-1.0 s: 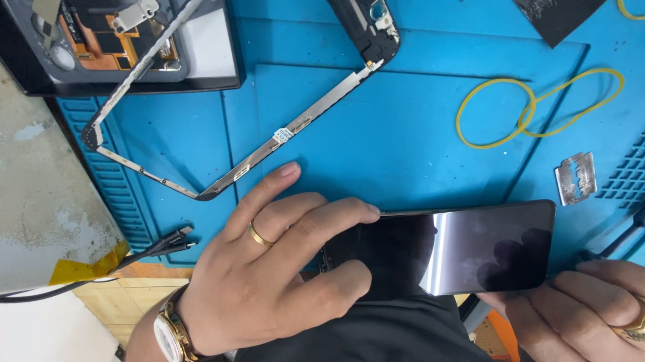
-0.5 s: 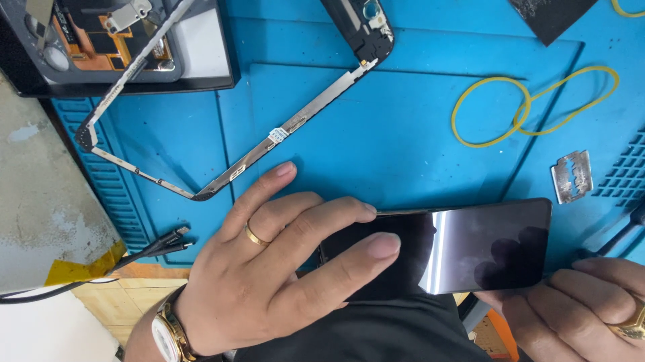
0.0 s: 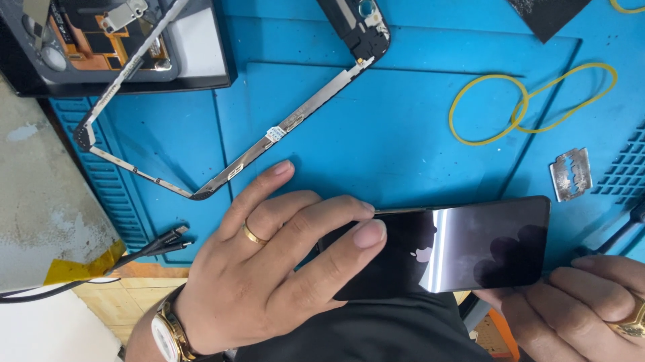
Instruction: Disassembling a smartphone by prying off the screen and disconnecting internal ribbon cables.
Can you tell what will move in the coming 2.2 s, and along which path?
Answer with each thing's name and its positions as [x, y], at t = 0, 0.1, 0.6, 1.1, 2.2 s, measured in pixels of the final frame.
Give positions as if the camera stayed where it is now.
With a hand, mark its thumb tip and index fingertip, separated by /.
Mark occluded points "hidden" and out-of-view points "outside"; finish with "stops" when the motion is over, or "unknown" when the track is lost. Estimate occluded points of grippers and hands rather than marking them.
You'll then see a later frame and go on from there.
black smartphone with loose screen: [433, 249] [434, 249] [439, 254] [470, 279] [460, 264]
left hand: [366, 237]/[378, 228] [365, 237]/[378, 228] [344, 296]/[380, 228] [359, 286]/[376, 267] [345, 301]/[359, 271]
right hand: [479, 267]/[522, 302] [482, 276]/[514, 302] [495, 320]/[499, 268] [468, 353]/[485, 319] [401, 287]/[416, 287]

